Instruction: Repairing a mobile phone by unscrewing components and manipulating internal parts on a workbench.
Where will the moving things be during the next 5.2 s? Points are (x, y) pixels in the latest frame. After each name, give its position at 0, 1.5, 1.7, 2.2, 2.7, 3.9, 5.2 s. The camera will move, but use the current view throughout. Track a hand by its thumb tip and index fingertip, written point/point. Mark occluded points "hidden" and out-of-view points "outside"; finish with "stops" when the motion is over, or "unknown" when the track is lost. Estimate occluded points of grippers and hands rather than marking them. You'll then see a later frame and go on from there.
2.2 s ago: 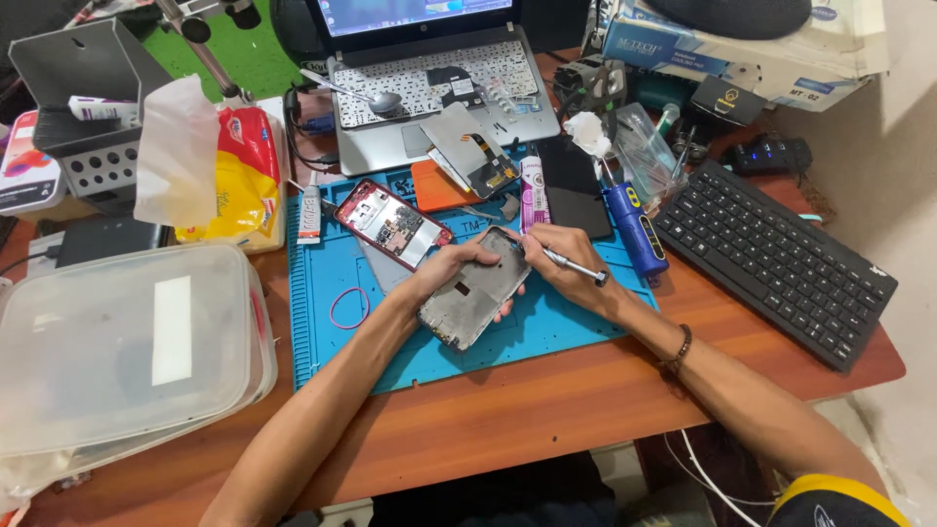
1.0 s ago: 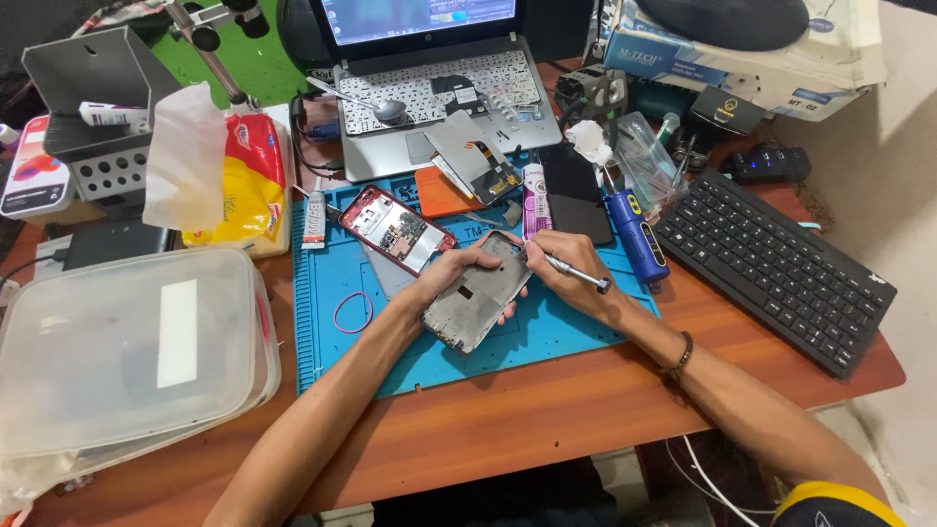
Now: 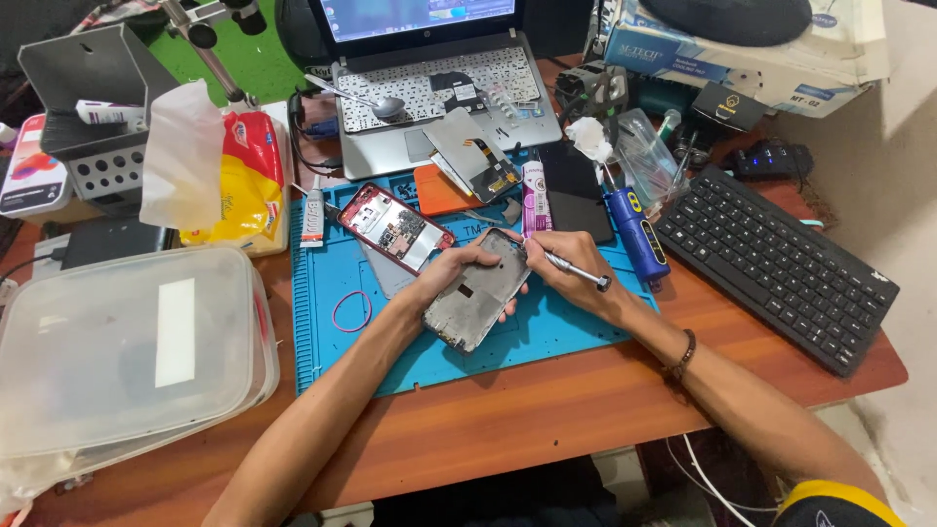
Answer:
left hand: (498, 255)/(526, 243) (499, 249)/(530, 252) (501, 257)/(526, 239) (501, 254)/(531, 258) (498, 256)/(522, 251) (498, 257)/(525, 238) (499, 236)/(530, 265)

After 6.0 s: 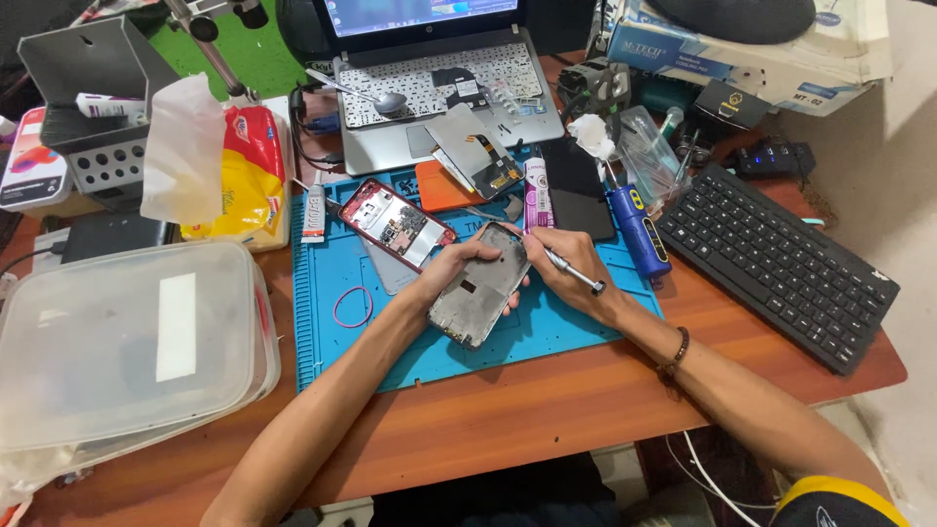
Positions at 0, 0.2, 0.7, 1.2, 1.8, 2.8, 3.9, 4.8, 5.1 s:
gray metal phone frame: (479, 287) (478, 287) (478, 288) (478, 288) (479, 288) (489, 296) (498, 301) (499, 301) (494, 293)
left hand: (499, 247)/(527, 236) (499, 249)/(525, 228) (500, 253)/(524, 232) (506, 253)/(528, 247) (500, 242)/(533, 257) (496, 244)/(531, 248) (514, 247)/(537, 227) (519, 254)/(540, 232) (505, 240)/(534, 225)
right hand: (524, 235)/(546, 265) (522, 232)/(545, 267) (523, 234)/(548, 267) (521, 239)/(540, 268) (538, 234)/(538, 235) (520, 242)/(517, 232) (527, 239)/(533, 238) (538, 239)/(533, 231) (535, 228)/(536, 227)

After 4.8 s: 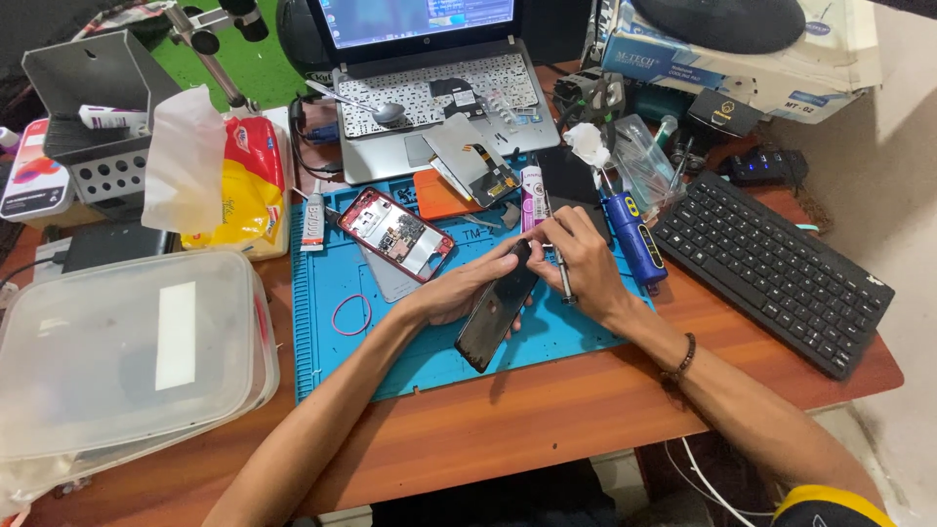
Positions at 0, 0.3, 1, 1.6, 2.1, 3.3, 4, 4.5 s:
gray metal phone frame: (496, 307) (492, 300) (479, 285) (477, 290) stops
left hand: (516, 261)/(537, 239) (503, 247)/(531, 232) (481, 233)/(518, 225) (503, 262)/(519, 224) (504, 264)/(521, 227) (504, 273)/(520, 236) stops
right hand: (535, 245)/(530, 238) (532, 234)/(532, 234) (521, 245)/(546, 250) (518, 261)/(528, 246) (528, 242)/(540, 257) (520, 256)/(531, 266) stops

